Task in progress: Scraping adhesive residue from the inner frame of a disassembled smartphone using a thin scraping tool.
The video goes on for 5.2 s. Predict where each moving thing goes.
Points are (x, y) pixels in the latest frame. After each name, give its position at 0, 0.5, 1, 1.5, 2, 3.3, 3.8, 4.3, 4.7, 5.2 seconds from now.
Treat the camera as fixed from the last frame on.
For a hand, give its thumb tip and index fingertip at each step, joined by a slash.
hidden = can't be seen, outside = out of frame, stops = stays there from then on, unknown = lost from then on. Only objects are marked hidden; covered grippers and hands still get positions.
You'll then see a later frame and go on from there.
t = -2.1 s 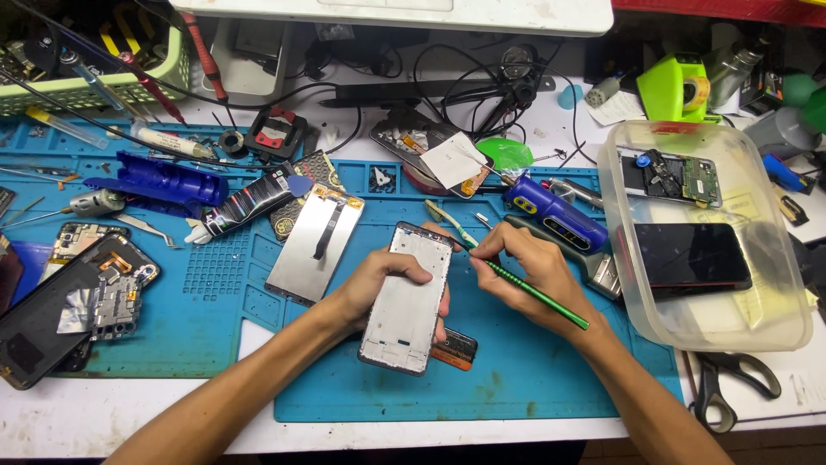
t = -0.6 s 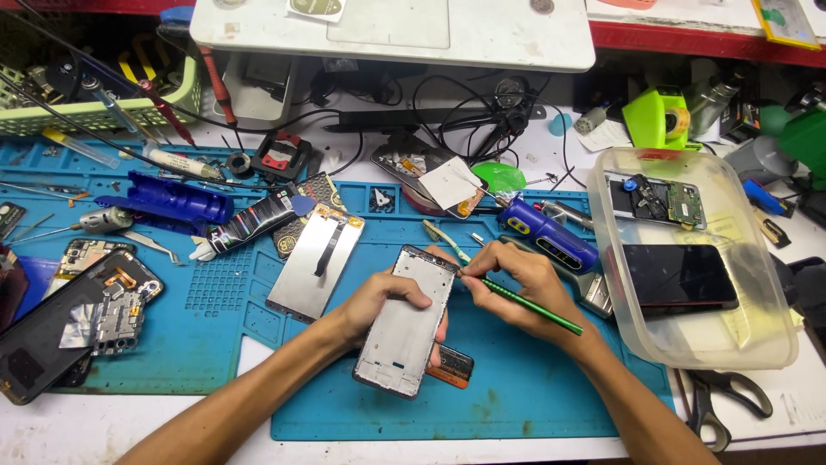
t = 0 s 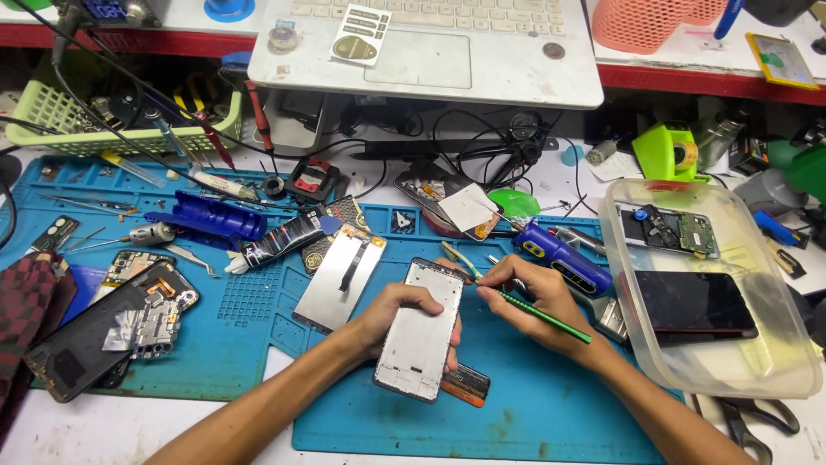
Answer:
green-handled scraping knife: (533, 311) (519, 330) (531, 316) (549, 313) (549, 317) (555, 316) (554, 317) (544, 324) (536, 331) (543, 335)
left hand: (440, 325)/(464, 304) (455, 305)/(462, 295) (450, 302)/(458, 291) (456, 298)/(451, 282) (453, 292)/(459, 283) (462, 305)/(453, 286) (466, 307)/(458, 284) (458, 301)/(454, 282) (464, 301)/(456, 286) (464, 303)/(462, 285)
right hand: (482, 291)/(486, 287) (471, 300)/(472, 301) (480, 282)/(477, 279) (496, 290)/(497, 280) (495, 292)/(497, 285) (494, 290)/(501, 293) (494, 290)/(500, 294) (488, 295)/(493, 297) (485, 299)/(487, 306) (484, 301)/(495, 310)

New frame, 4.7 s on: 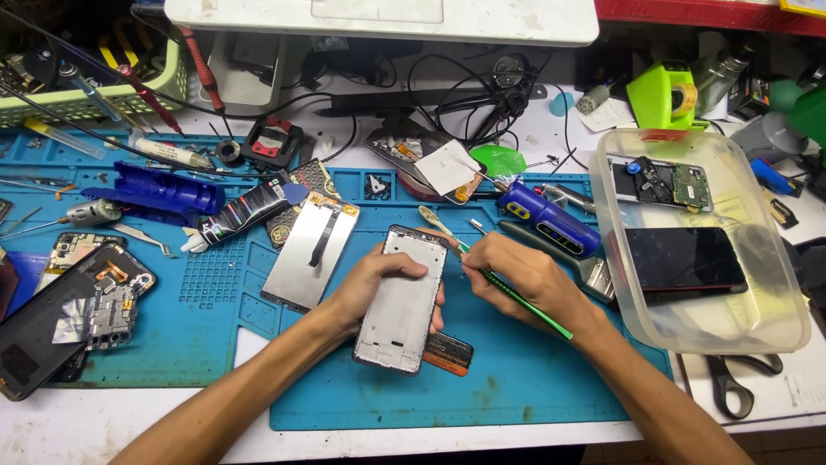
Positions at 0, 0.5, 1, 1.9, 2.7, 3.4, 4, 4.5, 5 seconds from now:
left hand: (440, 272)/(434, 253) (441, 273)/(440, 252) (441, 278)/(439, 255) (454, 279)/(444, 255) (455, 284)/(445, 257) (454, 288)/(444, 260) (455, 290)/(444, 262) (450, 287)/(441, 260) (439, 268)/(435, 241)

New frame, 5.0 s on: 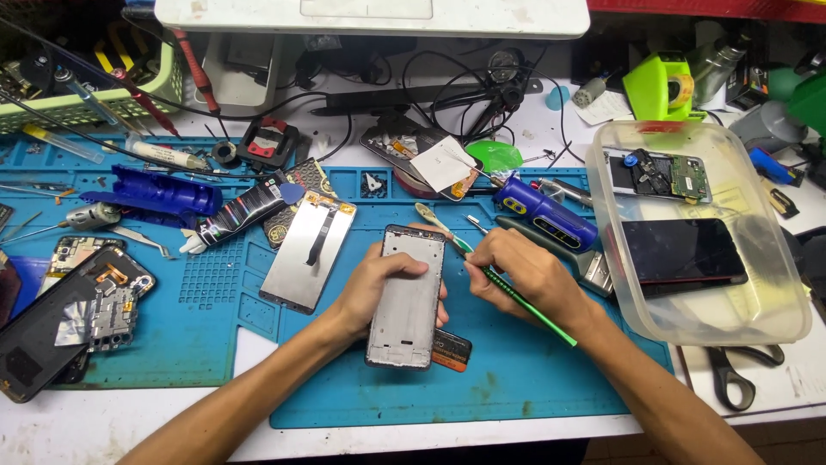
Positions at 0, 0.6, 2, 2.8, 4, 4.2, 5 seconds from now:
green-handled scraping knife: (523, 302) (496, 307) (513, 293) (506, 304) (488, 306) (490, 307) (513, 288)
left hand: (437, 266)/(433, 240) (437, 264)/(444, 227) (454, 263)/(445, 250) (449, 265)/(434, 251) (447, 254)/(449, 244) (446, 258)/(444, 247) (445, 266)/(434, 254)
right hand: (464, 261)/(474, 270) (453, 261)/(459, 267) (462, 253)/(466, 249) (456, 264)/(461, 272) (447, 262)/(457, 264) (447, 264)/(458, 265) (457, 261)/(462, 266)

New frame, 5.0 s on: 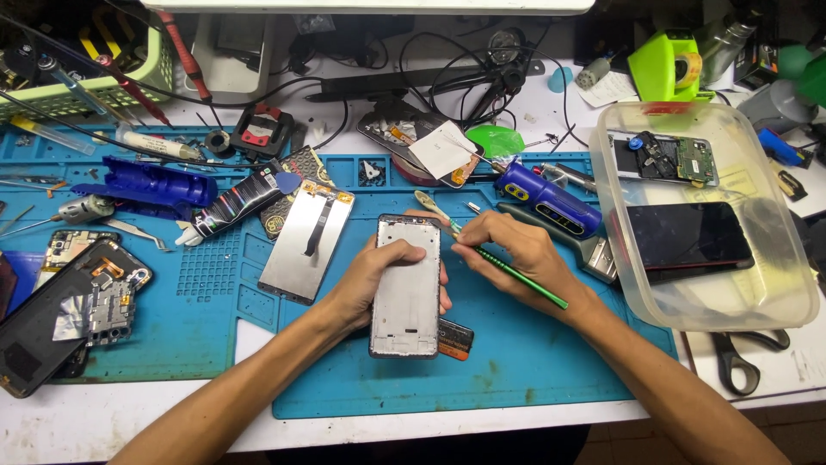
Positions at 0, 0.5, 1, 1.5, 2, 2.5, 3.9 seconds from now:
silver smartphone inner frame: (405, 285) (408, 285) (408, 284) (404, 300) (401, 299) (399, 302) (398, 292)
green-handled scraping knife: (515, 274) (518, 278) (514, 284) (524, 280) (524, 279) (522, 285) (518, 293)
left hand: (446, 252)/(434, 241) (451, 249)/(435, 236) (448, 254)/(435, 240) (447, 276)/(441, 255) (448, 281)/(441, 260) (460, 285)/(451, 260) (433, 268)/(433, 247)
right hand: (457, 247)/(463, 252) (463, 243)/(467, 237) (460, 244)/(464, 247) (455, 253)/(462, 257) (459, 254)/(467, 261) (457, 255)/(469, 266) (458, 266)/(471, 270)

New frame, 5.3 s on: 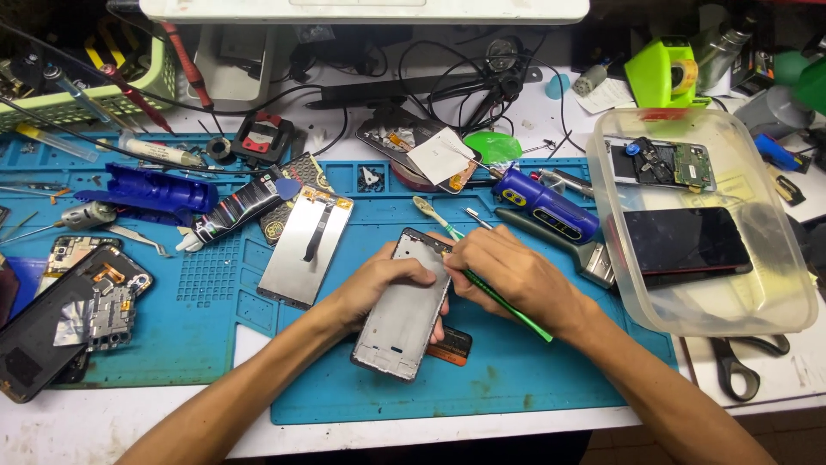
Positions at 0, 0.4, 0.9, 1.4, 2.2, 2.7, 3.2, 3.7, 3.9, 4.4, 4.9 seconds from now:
green-handled scraping knife: (502, 302) (517, 303) (507, 305) (526, 280) (523, 289) (516, 284) (529, 288) (536, 292) (520, 290) (514, 296) (525, 292)
left hand: (452, 281)/(443, 257) (454, 284)/(444, 259) (447, 281)/(440, 257) (433, 266)/(434, 246) (432, 270)/(432, 251) (436, 274)/(437, 250) (434, 274)/(438, 251) (442, 278)/(441, 254) (455, 285)/(450, 262) (458, 288)/(450, 263) (428, 269)/(433, 250)
right hand: (449, 265)/(465, 277) (451, 265)/(470, 277) (449, 264)/(466, 275) (467, 248)/(468, 249) (459, 263)/(477, 270) (456, 259)/(472, 269) (458, 264)/(477, 271) (459, 269)/(483, 276) (454, 265)/(473, 274) (450, 266)/(466, 273) (462, 265)/(474, 269)

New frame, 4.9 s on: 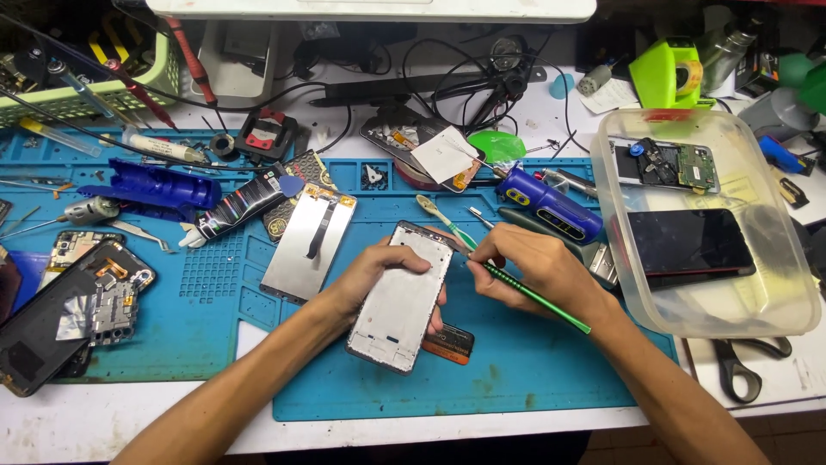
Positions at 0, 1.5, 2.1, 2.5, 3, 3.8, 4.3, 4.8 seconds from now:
green-handled scraping knife: (530, 294) (517, 297) (518, 300) (510, 301) (503, 298) (521, 306) (503, 304) (508, 304)
left hand: (433, 270)/(437, 250) (451, 287)/(443, 259) (445, 281)/(448, 258) (449, 279)/(451, 254) (447, 280)/(448, 254) (466, 287)/(454, 259) stops
right hand: (467, 266)/(479, 271) (448, 265)/(455, 268) (457, 268)/(466, 275) (456, 265)/(465, 277) (454, 263)/(464, 275) (460, 269)/(473, 277) (451, 268)/(462, 276) (451, 268)/(465, 276)

